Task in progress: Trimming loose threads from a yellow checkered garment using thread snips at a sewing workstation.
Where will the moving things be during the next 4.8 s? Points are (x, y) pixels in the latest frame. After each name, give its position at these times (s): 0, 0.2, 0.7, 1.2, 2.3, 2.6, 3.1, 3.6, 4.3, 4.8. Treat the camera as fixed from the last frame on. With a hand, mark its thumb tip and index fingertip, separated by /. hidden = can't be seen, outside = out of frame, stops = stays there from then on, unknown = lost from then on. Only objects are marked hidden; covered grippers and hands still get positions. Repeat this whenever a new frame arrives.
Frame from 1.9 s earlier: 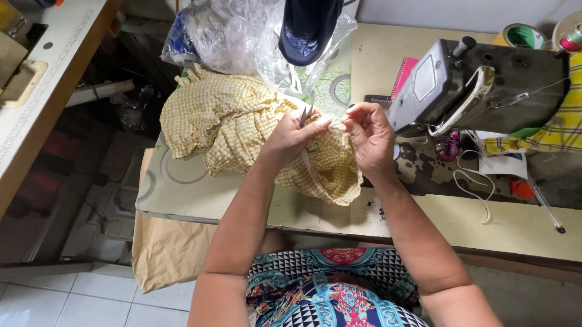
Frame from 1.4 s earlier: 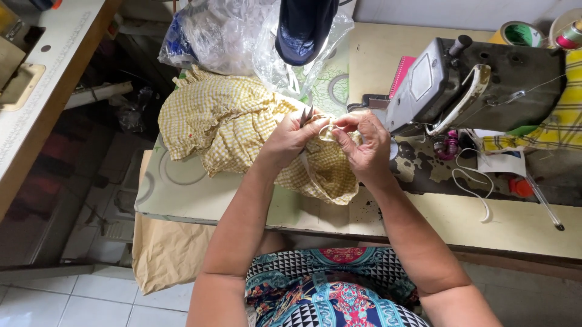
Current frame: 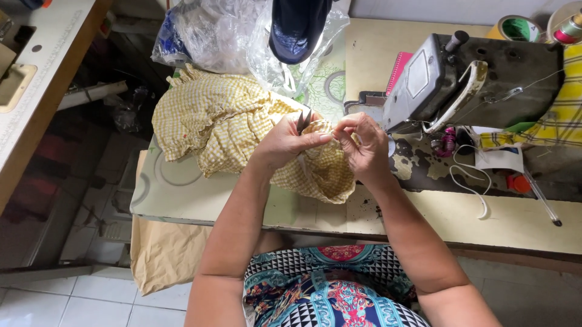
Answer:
left hand: (331, 140)/(325, 136) (330, 140)/(326, 135) (327, 140)/(324, 135) (328, 142)/(326, 139) (327, 137)/(328, 132) (331, 141)/(331, 134) (330, 145)/(328, 139) (331, 144)/(327, 139) (328, 138)/(328, 136) (329, 134)/(333, 125)
right hand: (335, 130)/(336, 129) (336, 131)/(337, 132) (346, 127)/(347, 130) (340, 130)/(342, 131) (333, 134)/(335, 130) (332, 136)/(334, 135) (342, 130)/(342, 132) (337, 133)/(335, 135) (349, 131)/(350, 127) (343, 134)/(344, 141)

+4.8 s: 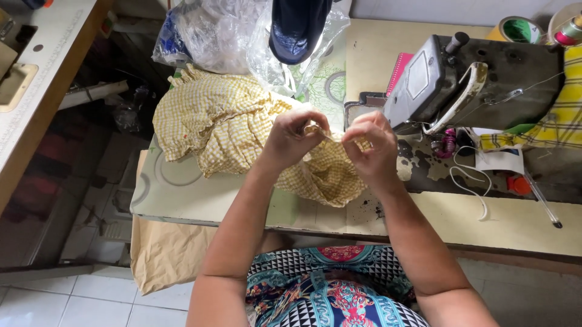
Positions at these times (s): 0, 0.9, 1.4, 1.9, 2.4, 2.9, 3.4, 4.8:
black thread snips: (305, 130) (319, 148) (321, 152) (318, 148) (318, 147) (321, 148) (311, 136) (317, 132)
right hand: (342, 135)/(343, 142) (340, 136)/(342, 135) (343, 134)/(345, 135) (337, 132)/(343, 123) (333, 132)/(336, 131) (356, 119)/(354, 121) (344, 124)/(341, 118) (352, 117)/(350, 111)

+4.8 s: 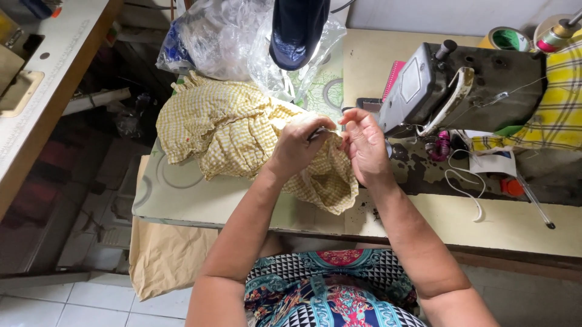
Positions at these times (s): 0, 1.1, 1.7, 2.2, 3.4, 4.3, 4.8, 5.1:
yellow checkered garment: (247, 137) (247, 135) (246, 134) (235, 133) (230, 133) (237, 126) stops
black thread snips: (316, 134) (318, 137) (316, 132) (273, 107) (268, 111) (271, 106) (277, 104) (278, 104)
left hand: (331, 132)/(333, 124) (332, 138)/(335, 131) (329, 136)/(330, 133) (288, 113)/(291, 106) (292, 114)/(291, 113) (290, 115)/(292, 110) (302, 113)/(300, 109) (300, 109)/(299, 109)
right hand: (349, 120)/(348, 115) (343, 124)/(345, 127) (339, 123)/(345, 126) (299, 156)/(314, 128) (289, 118)/(287, 113) (323, 104)/(318, 87) (308, 107)/(313, 111) (314, 118)/(306, 106)

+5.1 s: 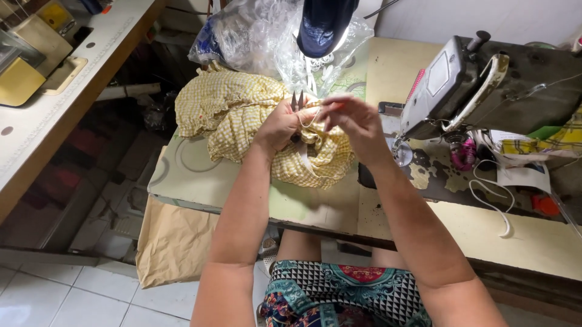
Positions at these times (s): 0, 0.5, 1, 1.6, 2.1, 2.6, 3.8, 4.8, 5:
right hand: (331, 115)/(324, 104) (322, 112)/(320, 109) (329, 105)/(328, 106) (327, 110)/(325, 109) (335, 103)/(334, 105) (336, 102)/(335, 105) (329, 104)/(332, 100) (345, 108)/(336, 111) (330, 115)/(324, 100)

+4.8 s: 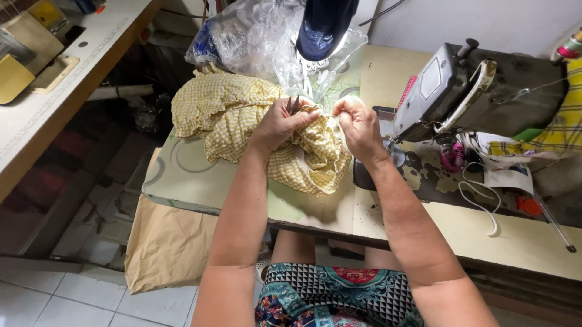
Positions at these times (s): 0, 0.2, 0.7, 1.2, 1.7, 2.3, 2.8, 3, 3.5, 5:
black thread snips: (293, 107) (295, 108) (314, 121) (318, 126) (321, 126) (319, 125) (319, 120) (298, 107) (301, 105) (305, 108)
left hand: (321, 115)/(318, 114) (324, 122)/(322, 115) (320, 107)/(321, 106) (320, 108)/(320, 114) (324, 109)/(323, 115) (320, 108)/(321, 114) (319, 112)/(318, 115) (300, 103)/(297, 107) (319, 112)/(324, 114) (327, 114)/(326, 115)
right hand: (343, 113)/(333, 115) (327, 119)/(321, 104) (335, 115)/(334, 116) (332, 111)/(336, 109) (331, 109)/(333, 112) (346, 99)/(343, 103) (337, 107)/(335, 111) (329, 114)/(328, 114) (356, 101)/(348, 98) (333, 110)/(335, 109)

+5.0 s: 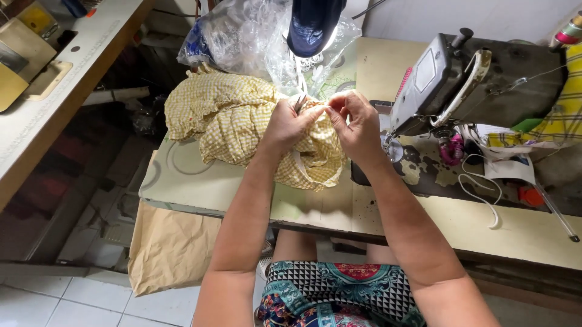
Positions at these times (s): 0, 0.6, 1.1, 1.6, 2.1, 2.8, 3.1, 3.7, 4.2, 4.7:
left hand: (321, 112)/(320, 112) (320, 102)/(322, 107) (326, 124)/(317, 101) (322, 102)/(321, 107) (321, 101)/(322, 109) (309, 96)/(311, 103) (313, 98)/(316, 104) (318, 101)/(319, 106) (311, 99)/(312, 104) (318, 101)/(317, 106)
right hand: (325, 107)/(328, 107) (326, 107)/(328, 100) (326, 107)/(332, 105) (322, 111)/(326, 109) (332, 103)/(327, 107) (325, 106)/(326, 103) (322, 110)/(323, 106) (326, 109)/(324, 105) (327, 105)/(333, 102) (340, 96)/(338, 98)

